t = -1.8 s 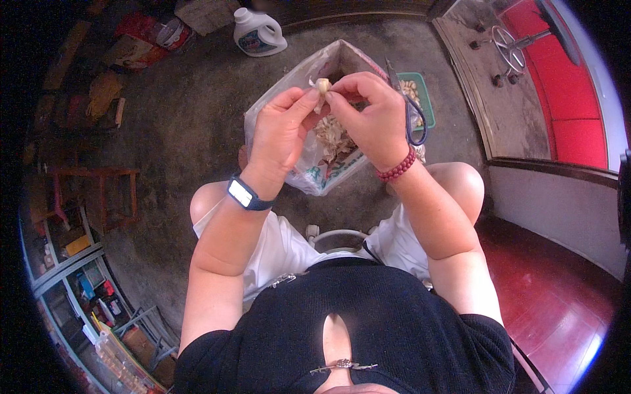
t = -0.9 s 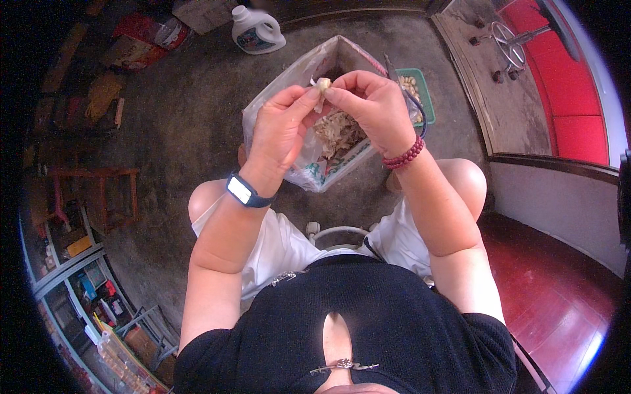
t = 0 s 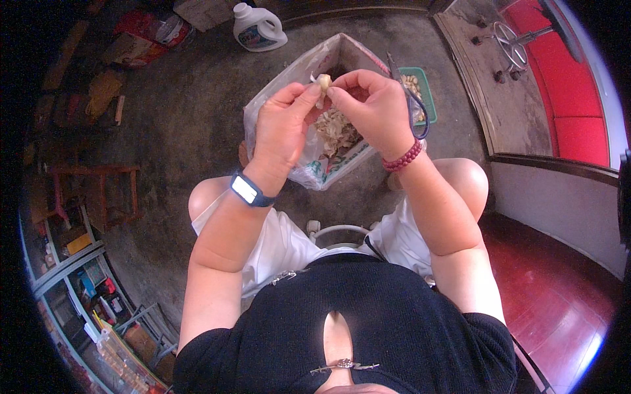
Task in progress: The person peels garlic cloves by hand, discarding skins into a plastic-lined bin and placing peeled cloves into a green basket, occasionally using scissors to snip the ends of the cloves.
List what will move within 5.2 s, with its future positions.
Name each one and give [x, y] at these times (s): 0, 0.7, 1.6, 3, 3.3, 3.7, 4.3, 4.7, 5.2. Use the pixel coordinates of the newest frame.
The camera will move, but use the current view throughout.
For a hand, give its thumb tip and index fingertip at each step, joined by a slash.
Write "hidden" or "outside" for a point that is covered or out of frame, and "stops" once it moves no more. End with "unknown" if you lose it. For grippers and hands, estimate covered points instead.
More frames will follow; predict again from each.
right hand: [332, 91]/[334, 91] [336, 94]/[337, 94] [332, 90]/[335, 93] [335, 93]/[337, 93] [335, 89]/[336, 93] [343, 86]/[347, 77] [337, 90]/[337, 86] [336, 91]/[337, 87] [340, 93]/[340, 91]

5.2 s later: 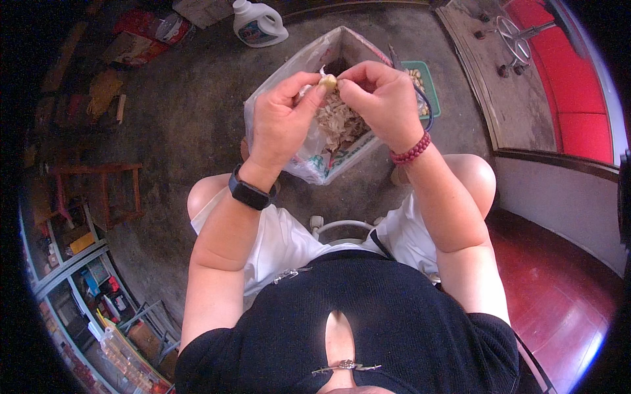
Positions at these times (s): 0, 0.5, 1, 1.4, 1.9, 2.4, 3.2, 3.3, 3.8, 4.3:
pale yellow garlic clove: [328, 83] [334, 75] [322, 80] [321, 80] [324, 81] [323, 86] [326, 87] [318, 83] [315, 75] [324, 81]
left hand: [324, 89]/[324, 81] [296, 73]/[303, 69] [326, 88]/[324, 74] [319, 83]/[324, 71] [322, 90]/[318, 76] [319, 94]/[320, 78] [321, 92]/[317, 80] [315, 81]/[308, 72] [310, 77]/[305, 69] [321, 81]/[318, 81]
right hand: [342, 85]/[342, 83] [348, 77]/[348, 81] [336, 88]/[338, 89] [346, 80]/[340, 82] [336, 87]/[336, 77] [334, 88]/[335, 84] [340, 89]/[341, 87] [342, 88]/[342, 86] [327, 95]/[331, 98] [340, 94]/[341, 99]

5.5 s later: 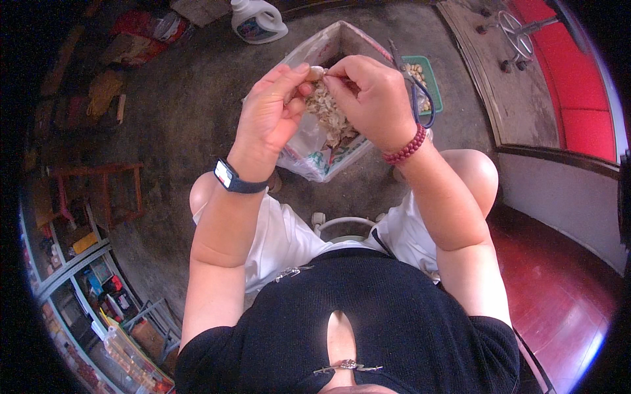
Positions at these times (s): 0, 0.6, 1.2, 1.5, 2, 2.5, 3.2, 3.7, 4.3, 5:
left hand: [298, 70]/[303, 69] [310, 81]/[302, 74] [322, 79]/[316, 69] [325, 77]/[322, 63] [324, 82]/[322, 66] [318, 82]/[316, 65] [312, 73]/[312, 67] [318, 80]/[321, 63] [320, 85]/[325, 69] [301, 71]/[297, 61]
right hand: [333, 81]/[338, 73] [342, 77]/[342, 74] [336, 72]/[333, 68] [338, 70]/[333, 67] [337, 70]/[331, 68] [330, 73]/[327, 73] [334, 73]/[334, 76] [335, 73]/[332, 71] [337, 75]/[334, 77] [329, 79]/[328, 77]

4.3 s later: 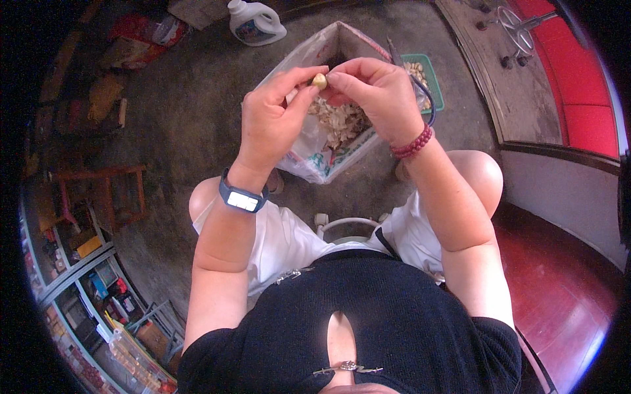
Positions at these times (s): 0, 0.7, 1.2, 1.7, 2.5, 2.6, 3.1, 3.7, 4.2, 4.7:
pale yellow garlic clove: [319, 81] [307, 70] [321, 72] [321, 79] [314, 76] [314, 78] [318, 80] [322, 85] [307, 78] [321, 83]
left hand: [317, 88]/[321, 70] [297, 74]/[293, 64] [314, 76]/[319, 65] [319, 83]/[321, 74] [305, 78]/[304, 75] [309, 79]/[308, 75] [312, 80]/[312, 80] [318, 85]/[320, 83] [294, 76]/[300, 78] [307, 82]/[309, 83]
right hand: [334, 76]/[331, 78] [325, 80]/[325, 79] [329, 79]/[332, 73] [335, 79]/[333, 76] [328, 77]/[337, 74] [329, 78]/[337, 73] [339, 66]/[345, 69] [337, 78]/[334, 79] [334, 76]/[333, 68] [330, 74]/[328, 70]

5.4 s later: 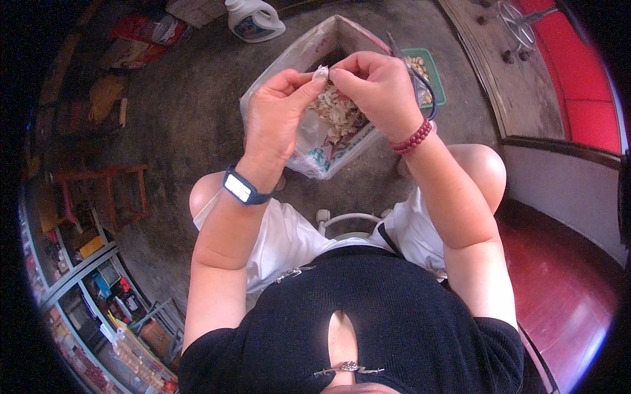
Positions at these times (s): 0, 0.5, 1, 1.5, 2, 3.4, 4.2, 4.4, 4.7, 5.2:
left hand: [320, 81]/[317, 77] [320, 79]/[318, 73] [317, 79]/[317, 75] [320, 81]/[320, 75] [319, 82]/[320, 75] [312, 84]/[316, 78] [308, 75]/[312, 73] [312, 77]/[310, 70] [309, 77]/[310, 75] [320, 87]/[315, 77]

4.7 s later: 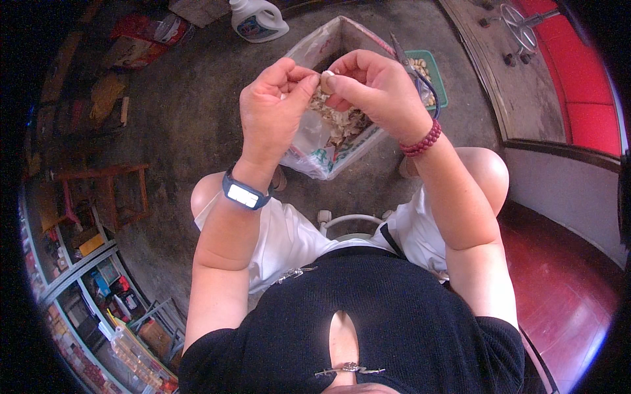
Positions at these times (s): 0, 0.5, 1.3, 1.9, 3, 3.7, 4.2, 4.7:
pale yellow garlic clove: [327, 82] [327, 76] [324, 78] [316, 74] [324, 73] [324, 72] [324, 72] [433, 43]
left hand: [315, 77]/[315, 75] [325, 87]/[320, 77] [325, 86]/[315, 73] [317, 81]/[302, 57] [326, 84]/[323, 64] [319, 79]/[312, 61] [316, 79]/[313, 62] [299, 78]/[298, 76]
right hand: [329, 81]/[330, 78] [333, 72]/[331, 73] [337, 73]/[331, 62] [333, 83]/[333, 72] [339, 76]/[340, 73] [342, 74]/[340, 71] [337, 68]/[337, 83] [428, 45]/[428, 52]

